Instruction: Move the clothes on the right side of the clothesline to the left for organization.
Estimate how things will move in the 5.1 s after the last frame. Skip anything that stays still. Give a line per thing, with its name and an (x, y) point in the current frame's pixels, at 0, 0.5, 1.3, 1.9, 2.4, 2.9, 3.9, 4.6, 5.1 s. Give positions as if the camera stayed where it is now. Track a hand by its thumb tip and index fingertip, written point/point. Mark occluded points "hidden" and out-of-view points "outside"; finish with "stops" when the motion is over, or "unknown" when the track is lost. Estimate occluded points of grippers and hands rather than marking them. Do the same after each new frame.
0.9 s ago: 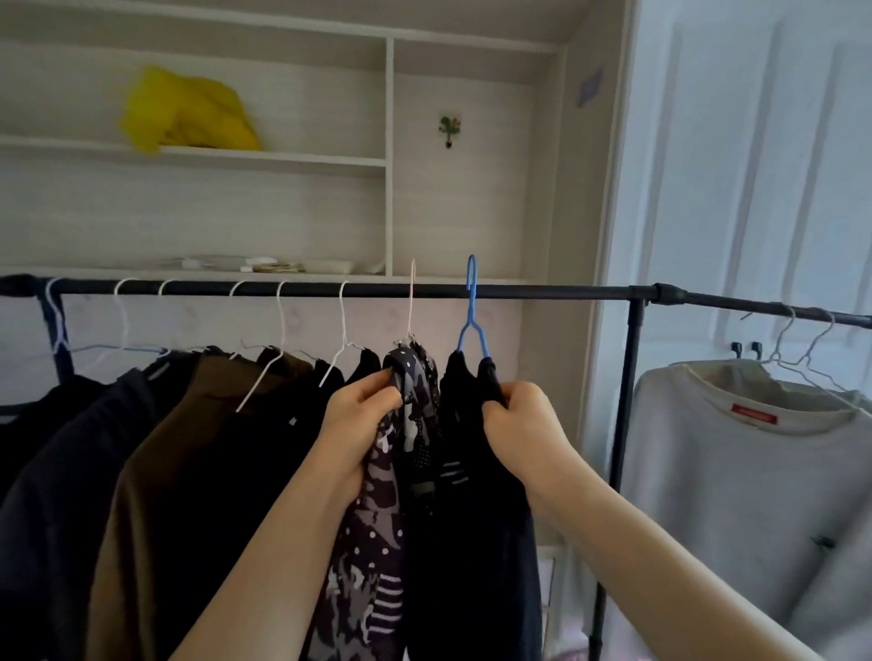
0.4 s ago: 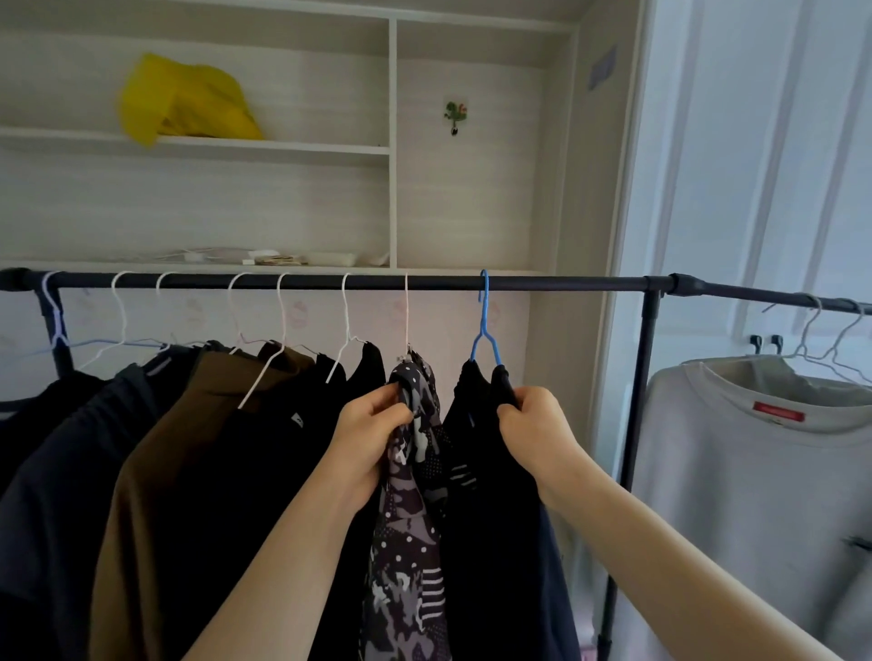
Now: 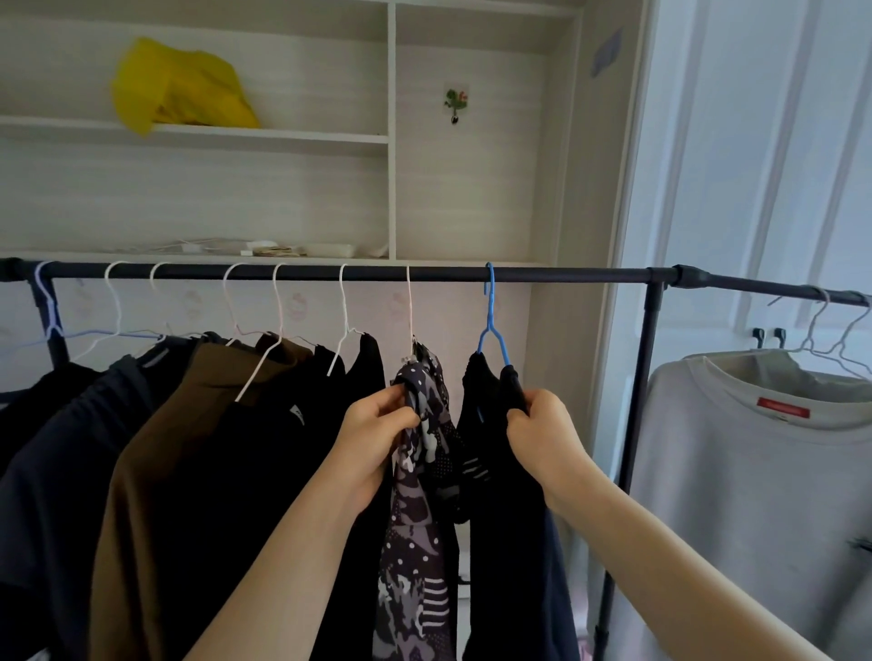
camouflage patterned garment on white hanger: (416, 515) (412, 527) (395, 482) stops
black top on blue hanger: (511, 518) (497, 540) stops
light grey sweatshirt with red label: (763, 511) (763, 511) (763, 511) (763, 511) outside outside outside outside (608, 585)
grey-beige hoodie on hanger: hidden (840, 394) (840, 394) (840, 394) outside outside outside outside (817, 588)
left hand: (418, 424)/(437, 396) (424, 420)/(426, 400) (542, 399)/(546, 373) outside outside/(871, 418) outside outside (854, 512)/(865, 443) (665, 443)/(663, 393)
right hand: (520, 420)/(503, 419) (500, 442)/(517, 410) (652, 409)/(642, 396) outside outside outside outside outside/(840, 496) (776, 434)/(744, 436)

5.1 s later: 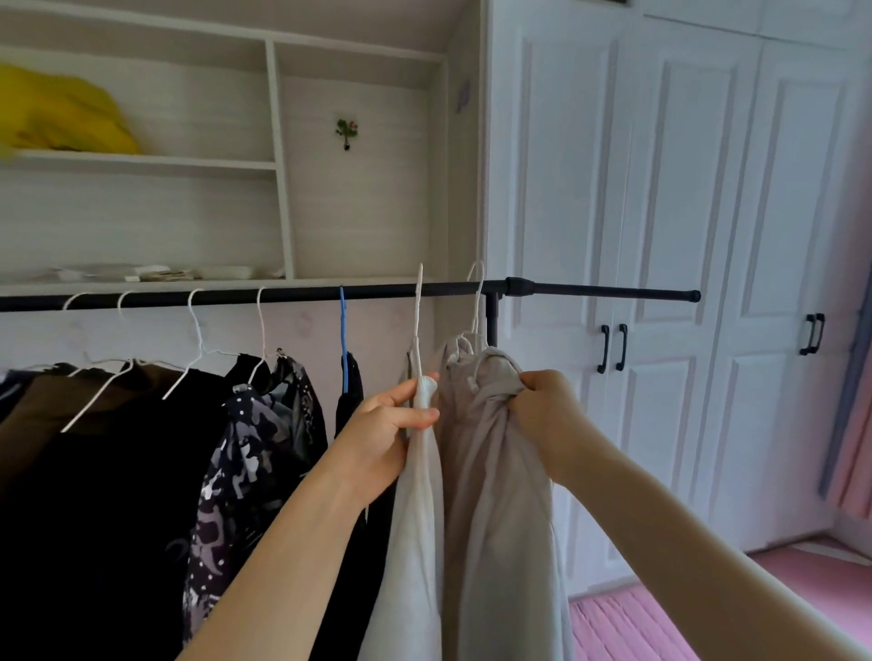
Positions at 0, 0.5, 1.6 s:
light grey sweatshirt with red label: (409, 545) (415, 500) (406, 533)
grey-beige hoodie on hanger: (497, 511) (490, 451) (471, 481)
left hand: (437, 422)/(445, 383) (422, 408)/(425, 372) (425, 419)/(409, 389)
right hand: (525, 407)/(501, 411) (504, 382)/(487, 391) (483, 400)/(482, 385)

